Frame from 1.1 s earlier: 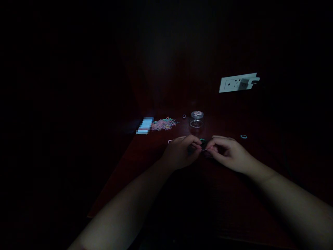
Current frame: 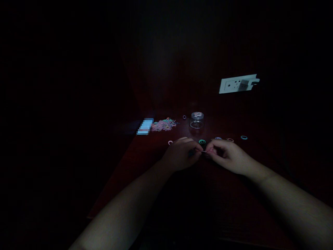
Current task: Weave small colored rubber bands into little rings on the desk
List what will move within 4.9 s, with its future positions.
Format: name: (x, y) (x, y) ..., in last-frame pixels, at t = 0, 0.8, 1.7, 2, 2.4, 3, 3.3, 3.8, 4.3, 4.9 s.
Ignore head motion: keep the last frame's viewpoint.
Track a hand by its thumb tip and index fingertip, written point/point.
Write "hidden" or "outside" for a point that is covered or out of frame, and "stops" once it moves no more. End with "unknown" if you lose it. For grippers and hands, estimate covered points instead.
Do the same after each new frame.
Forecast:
left hand: (200, 153)/(202, 152) (200, 153)/(200, 153) (198, 152)/(198, 153) (197, 152)/(197, 152) (190, 143)/(188, 145) (164, 134)/(165, 131) (167, 134)/(167, 131) (166, 134)/(166, 129) (164, 135)/(164, 133) (165, 136)/(168, 132)
right hand: (207, 154)/(208, 155) (207, 154)/(207, 156) (210, 149)/(211, 153) (211, 152)/(211, 155) (213, 153)/(211, 156) (213, 142)/(211, 145) (213, 141)/(212, 145) (212, 142)/(211, 146) stops

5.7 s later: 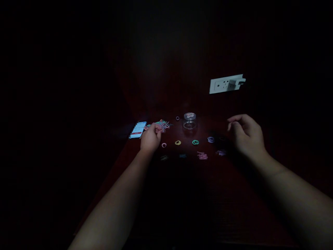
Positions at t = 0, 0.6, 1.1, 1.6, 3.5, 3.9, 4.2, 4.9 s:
small purple rubber band: (161, 130) (198, 146) (199, 146) (199, 146) (223, 149) (219, 151) hidden hidden
left hand: (160, 131)/(161, 130) (194, 146)/(193, 145) (195, 146)/(194, 145) (194, 146)/(193, 144) (188, 146)/(189, 145) (172, 135)/(172, 134) (152, 137)/(154, 137) (156, 137)/(156, 130)
right hand: (232, 122)/(228, 122) (199, 149)/(200, 150) (200, 147)/(202, 149) (200, 148)/(203, 149) (226, 148)/(225, 147) (224, 155)/(218, 151) (222, 155)/(220, 155) (210, 149)/(215, 154)

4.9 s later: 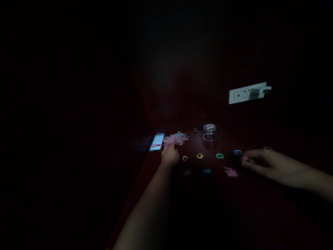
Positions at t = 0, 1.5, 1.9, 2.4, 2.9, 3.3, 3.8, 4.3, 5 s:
small purple rubber band: hidden hidden hidden hidden hidden hidden hidden (178, 145) (230, 168)
left hand: (176, 150)/(175, 142) (175, 148)/(175, 143) (175, 147)/(177, 146) (177, 146)/(178, 146) (178, 146)/(178, 146) (178, 146)/(178, 146) (178, 146)/(179, 145) (178, 146)/(179, 146) (227, 168)/(230, 168)
right hand: (241, 165)/(246, 170) (240, 161)/(247, 167) (239, 161)/(248, 167) (239, 161)/(248, 167) (239, 161)/(248, 167) (239, 161)/(248, 167) (240, 160)/(248, 167) (240, 159)/(248, 167) (229, 171)/(234, 174)

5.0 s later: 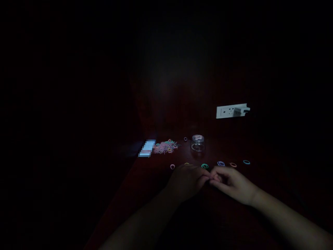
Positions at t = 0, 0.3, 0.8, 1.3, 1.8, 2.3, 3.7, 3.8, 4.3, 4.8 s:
left hand: (207, 178)/(210, 178) (208, 179)/(211, 178) (208, 181)/(210, 175) (206, 180)/(210, 175) (206, 180)/(211, 176) (206, 180)/(211, 176) (205, 179)/(211, 176) (206, 178)/(211, 176) (204, 176)/(208, 171) (204, 175)/(208, 172)

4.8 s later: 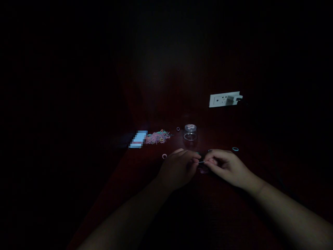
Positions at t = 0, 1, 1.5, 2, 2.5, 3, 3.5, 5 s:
small purple rubber band: (202, 162) (207, 158) (223, 164) (223, 165) hidden hidden hidden hidden
left hand: (196, 162)/(200, 159) (196, 163)/(200, 157) (193, 161)/(196, 156) (192, 160)/(194, 156) (163, 142)/(163, 143) (159, 143)/(158, 147) (157, 148)/(158, 149) (167, 143)/(168, 143)
right hand: (205, 163)/(206, 166) (212, 157)/(212, 160) (228, 163)/(226, 165) (229, 164)/(225, 163) (223, 169)/(220, 164) (223, 169)/(222, 168) (221, 155)/(223, 160) (210, 154)/(215, 160)

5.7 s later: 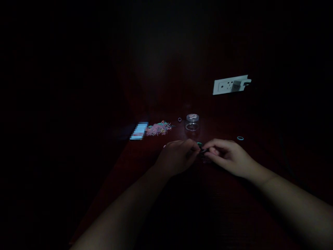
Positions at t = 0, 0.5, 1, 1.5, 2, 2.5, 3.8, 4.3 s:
right hand: (205, 154)/(202, 151) (206, 152)/(205, 154) (207, 153)/(206, 155) (208, 153)/(206, 154) (206, 158)/(204, 153) (206, 158)/(205, 156) stops

